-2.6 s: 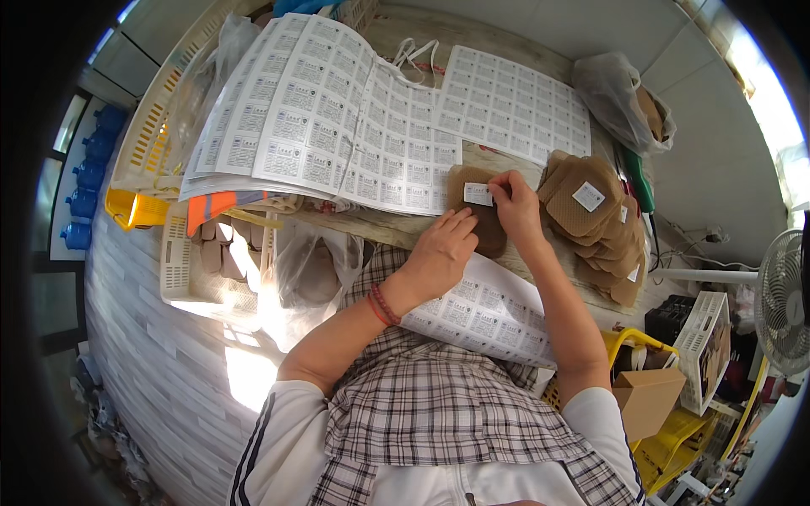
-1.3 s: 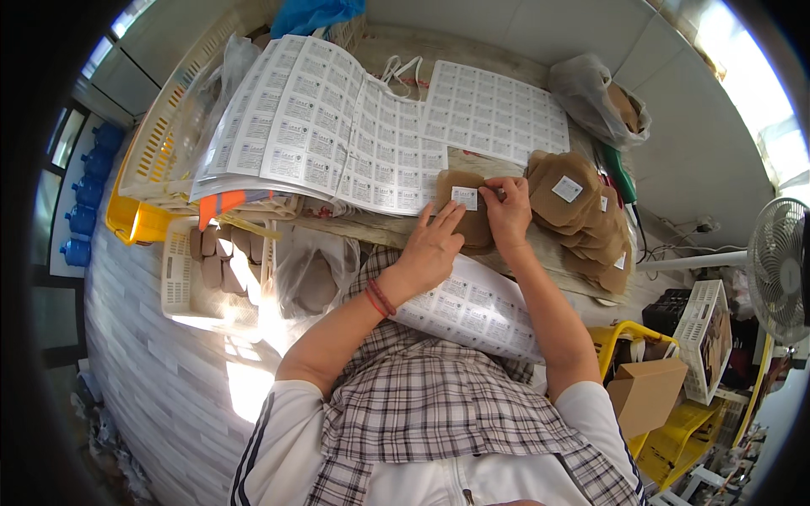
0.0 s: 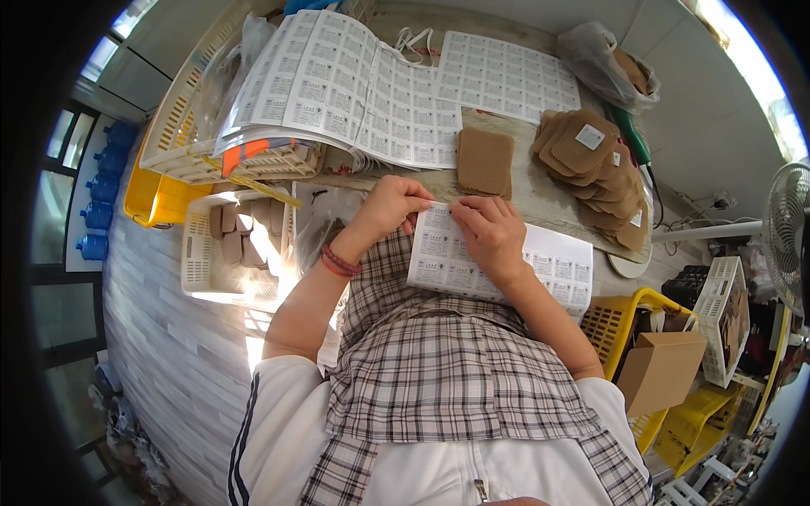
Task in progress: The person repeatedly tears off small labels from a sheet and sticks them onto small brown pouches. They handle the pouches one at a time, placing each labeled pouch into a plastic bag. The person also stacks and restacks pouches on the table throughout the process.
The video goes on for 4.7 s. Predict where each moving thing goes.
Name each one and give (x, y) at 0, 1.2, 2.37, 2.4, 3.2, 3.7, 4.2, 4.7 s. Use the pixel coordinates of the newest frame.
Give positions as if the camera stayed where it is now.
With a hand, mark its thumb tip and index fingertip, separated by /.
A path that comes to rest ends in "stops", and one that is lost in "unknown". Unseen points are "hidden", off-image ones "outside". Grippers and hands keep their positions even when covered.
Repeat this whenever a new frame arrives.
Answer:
white label sheet: (496, 263) (493, 249) (493, 249) (493, 249) (493, 249) (493, 249) (493, 249) (480, 241)
brown pouch: (485, 161) (485, 159) (484, 161) (484, 161) (483, 164) (484, 165) (513, 142) (577, 148)
small white label: hidden (491, 157) (488, 160) (488, 160) (485, 161) (485, 158) (516, 140) (583, 146)
left hand: (428, 203)/(432, 205) (465, 193)/(464, 191) (466, 193)/(464, 191) (466, 192)/(464, 191) (462, 193)/(465, 192) (466, 192)/(461, 194) (463, 190)/(460, 192) (392, 202)/(390, 202)
right hand: (460, 216)/(458, 208) (502, 152)/(503, 151) (500, 153)/(501, 152) (500, 153)/(501, 152) (495, 158)/(501, 141) (502, 150)/(505, 144) (535, 134)/(539, 130) (575, 235)/(594, 207)

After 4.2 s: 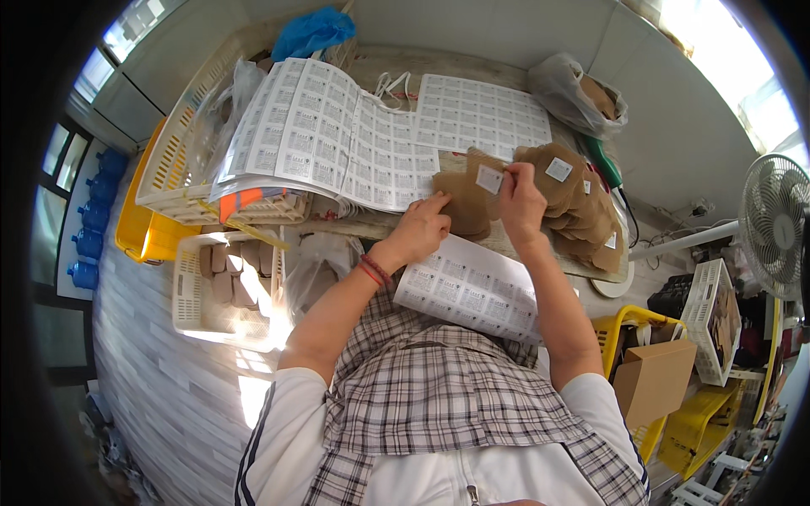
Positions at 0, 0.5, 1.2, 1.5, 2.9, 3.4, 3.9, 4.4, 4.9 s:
white label sheet: (471, 286) (461, 279) (425, 289) (422, 293) (393, 283) (393, 277) (395, 279) (391, 279) (391, 273)
brown pouch: (487, 182) (547, 182) stops
small white label: (490, 180) (552, 179) stops
small white label: hidden hidden hidden hidden hidden hidden hidden (488, 217) (462, 199)
left hand: (443, 231)/(440, 233) (377, 247)/(375, 246) (331, 287)/(332, 273) (331, 295)/(334, 276) (439, 250)/(439, 248) (442, 244)/(440, 243) stops
right hand: (507, 173)/(511, 169) (551, 264)/(567, 236) (511, 294)/(514, 263) (507, 300)/(512, 268) (485, 257)/(484, 250) (484, 252)/(485, 246) (486, 255)/(485, 247) (503, 215)/(503, 215) (475, 195)/(477, 195)

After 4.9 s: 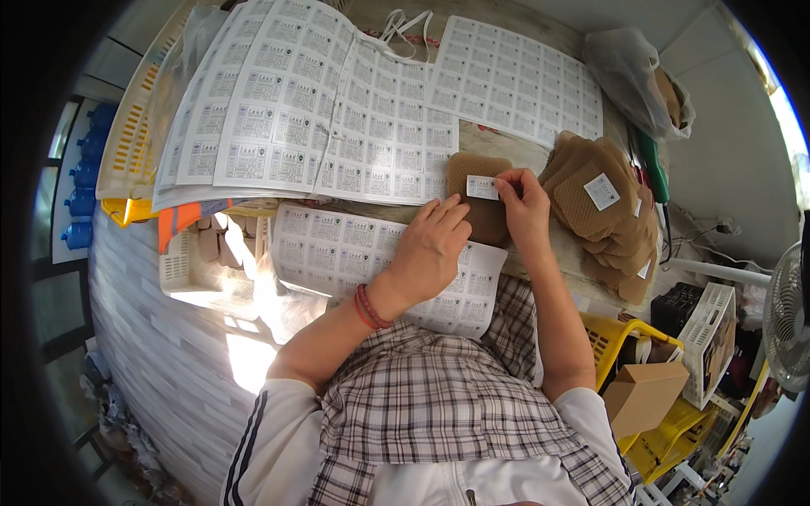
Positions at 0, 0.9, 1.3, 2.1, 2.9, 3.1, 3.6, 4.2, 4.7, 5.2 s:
white label sheet: (385, 266) (385, 266) (385, 266) (385, 266) (385, 273) (382, 278) (387, 297) (399, 272) stops
brown pouch: (479, 197) (479, 197) (478, 197) (485, 199) (596, 165) stops
small white label: (482, 187) (482, 186) (481, 190) (491, 191) (602, 158) stops
small white label: hidden hidden hidden hidden hidden hidden hidden (494, 203) (482, 191) (481, 191)
right hand: (499, 181)/(501, 181) (497, 181)/(501, 180) (494, 186)/(503, 164) (510, 189)/(515, 184) (585, 177)/(606, 158) (574, 183)/(598, 158) (477, 272)/(480, 267) (513, 196)/(514, 199) (499, 185)/(500, 185) (497, 186)/(500, 185)

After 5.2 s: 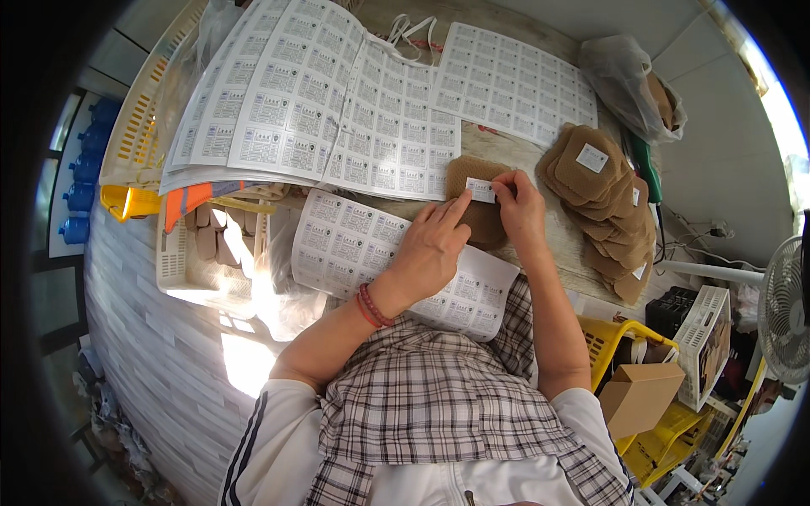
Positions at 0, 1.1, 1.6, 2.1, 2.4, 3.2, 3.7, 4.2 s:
left hand: (456, 242)/(455, 239) (455, 244)/(454, 245) (467, 224)/(473, 199) (469, 214)/(481, 174) (468, 212)/(480, 174) (462, 231)/(465, 220) (461, 235)/(463, 222) (460, 234)/(471, 203)
right hand: (496, 185)/(499, 185) (509, 180)/(511, 174) (491, 189)/(498, 183) stops

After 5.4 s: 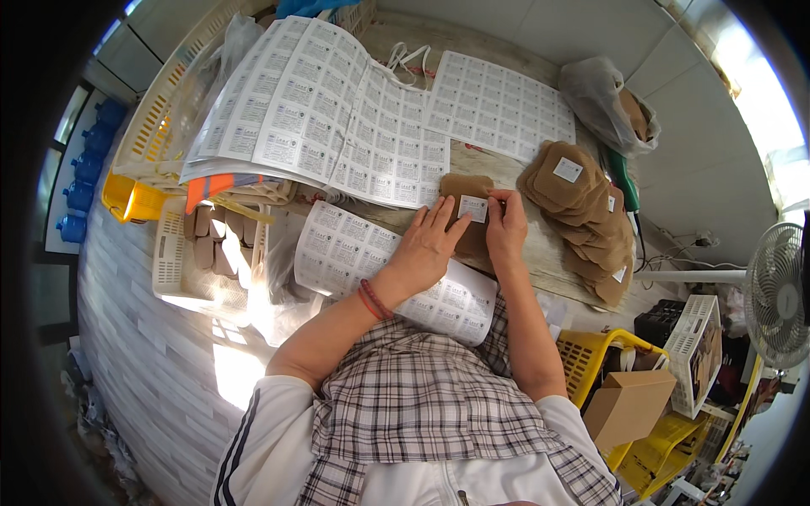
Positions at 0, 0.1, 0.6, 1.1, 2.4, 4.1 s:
white label sheet: (392, 271) (392, 271) (391, 274) (380, 301) (412, 273) (412, 273)
brown pouch: (468, 215) (476, 217) (568, 184) stops
small white label: (472, 209) (481, 209) (574, 180) stops
left hand: (450, 247)/(463, 212) (451, 246)/(464, 208) (439, 240)/(445, 227) (395, 278)/(395, 261) (438, 254)/(441, 241) (437, 249)/(439, 245)
right hand: (493, 199)/(496, 195) (501, 199)/(504, 196) (488, 236)/(497, 215) (440, 283)/(446, 259) (491, 199)/(492, 201) (495, 197)/(498, 195)

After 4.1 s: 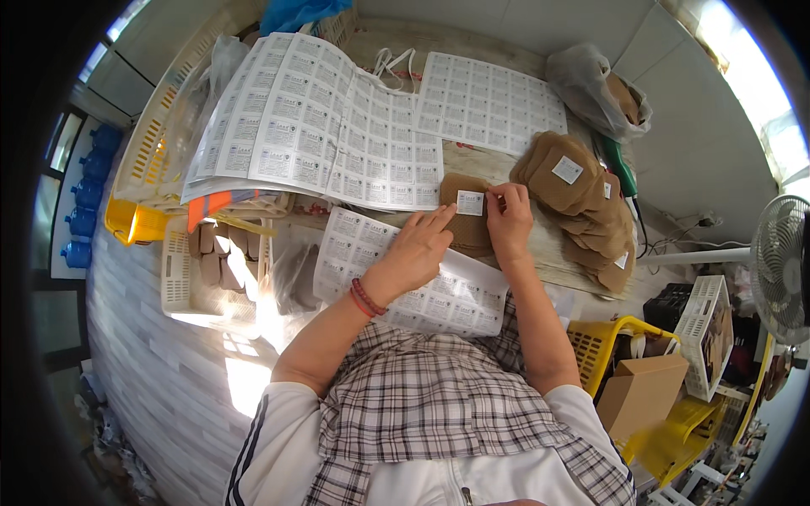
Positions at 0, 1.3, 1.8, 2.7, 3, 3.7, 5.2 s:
white label sheet: (411, 276) (431, 286) (443, 283) (445, 285) (445, 285) (445, 285) (457, 289)
brown pouch: (468, 213) (562, 182) (562, 182) (562, 182) (562, 182) (562, 182) hidden
brown pouch: hidden (462, 211) (462, 211) (464, 214) (464, 215) (464, 215) (571, 182)
small white label: (470, 202) (562, 178) (562, 178) (562, 178) (562, 178) (562, 178) hidden
small white label: hidden hidden (486, 230) (466, 203) (466, 204) (465, 204) (578, 177)
right hand: (492, 194)/(494, 191) (461, 258)/(463, 255) (501, 226)/(500, 228) (480, 196)/(482, 194) (479, 196)/(482, 195) (484, 194)/(486, 190) (554, 237)/(555, 229)

